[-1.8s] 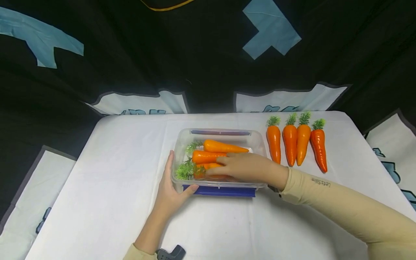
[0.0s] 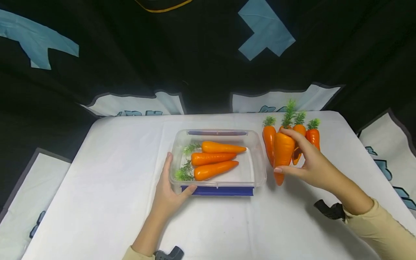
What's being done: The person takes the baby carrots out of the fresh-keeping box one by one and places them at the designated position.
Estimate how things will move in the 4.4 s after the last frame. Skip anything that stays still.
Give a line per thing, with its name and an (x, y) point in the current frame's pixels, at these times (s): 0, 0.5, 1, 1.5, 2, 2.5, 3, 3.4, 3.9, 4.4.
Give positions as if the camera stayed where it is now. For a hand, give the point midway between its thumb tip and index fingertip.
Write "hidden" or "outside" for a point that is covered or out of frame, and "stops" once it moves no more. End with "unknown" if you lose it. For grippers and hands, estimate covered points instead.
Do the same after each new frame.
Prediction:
light orange toy carrot: (283, 153) (284, 176) (280, 178) (281, 184) (281, 184) (284, 199) stops
right hand: (272, 150) (274, 172) (272, 171) (269, 173) (269, 174) (270, 166) (232, 149) (205, 165) (204, 173) (206, 172)

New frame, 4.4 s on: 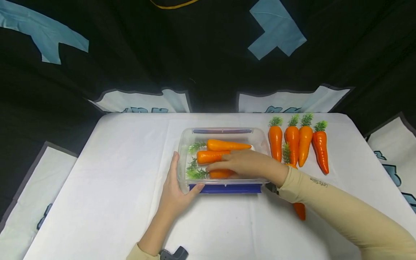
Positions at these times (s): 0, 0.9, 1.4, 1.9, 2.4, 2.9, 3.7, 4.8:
orange toy carrot: (224, 173) (229, 173) (229, 172) (230, 157) (257, 140) (311, 170) (318, 185) (311, 181)
right hand: (211, 171) (215, 171) (214, 170) (214, 158) (245, 140) (296, 164) (301, 174) (290, 162)

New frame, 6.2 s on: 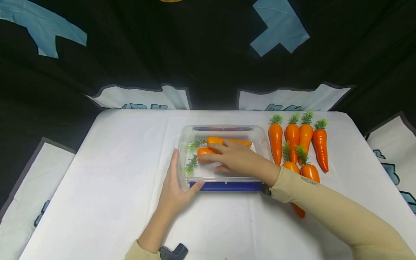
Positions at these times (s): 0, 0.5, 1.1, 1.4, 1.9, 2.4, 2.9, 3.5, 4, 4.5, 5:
dark orange toy carrot: (212, 155) (218, 159) (223, 163) (223, 164) (225, 158) (236, 141) (284, 135) (350, 175) (345, 186) (338, 189) (336, 193)
right hand: (202, 164) (207, 167) (210, 168) (211, 170) (211, 161) (221, 140) (267, 131) (330, 168) (324, 178) (318, 175) (313, 175)

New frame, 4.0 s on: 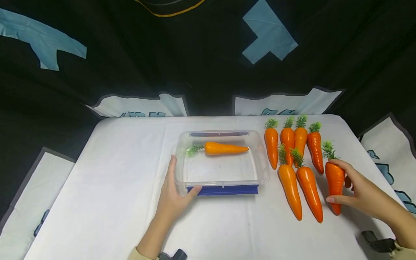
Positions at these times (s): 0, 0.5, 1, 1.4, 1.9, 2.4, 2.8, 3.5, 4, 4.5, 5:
dark orange toy carrot: (335, 185) (329, 187) (327, 191) (327, 193) (317, 175) stops
light orange toy carrot: (225, 149) (225, 149) (225, 149) (225, 149) (225, 149) (225, 149) (221, 148) (222, 153) (229, 163) stops
right hand: (319, 179) (314, 177) (309, 177) (306, 173) (273, 141) (223, 144) (213, 151) (210, 158) (215, 166) stops

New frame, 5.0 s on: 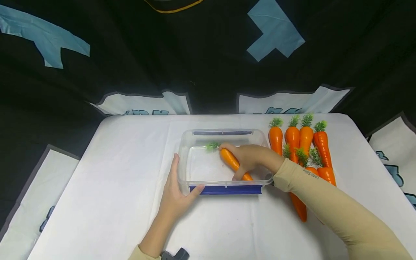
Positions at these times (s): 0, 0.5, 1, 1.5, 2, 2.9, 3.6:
light orange toy carrot: (234, 163) (230, 154) (289, 147) (353, 179) (345, 185) (346, 192) (346, 194)
right hand: (221, 165) (215, 153) (276, 147) (338, 174) (329, 176) stops

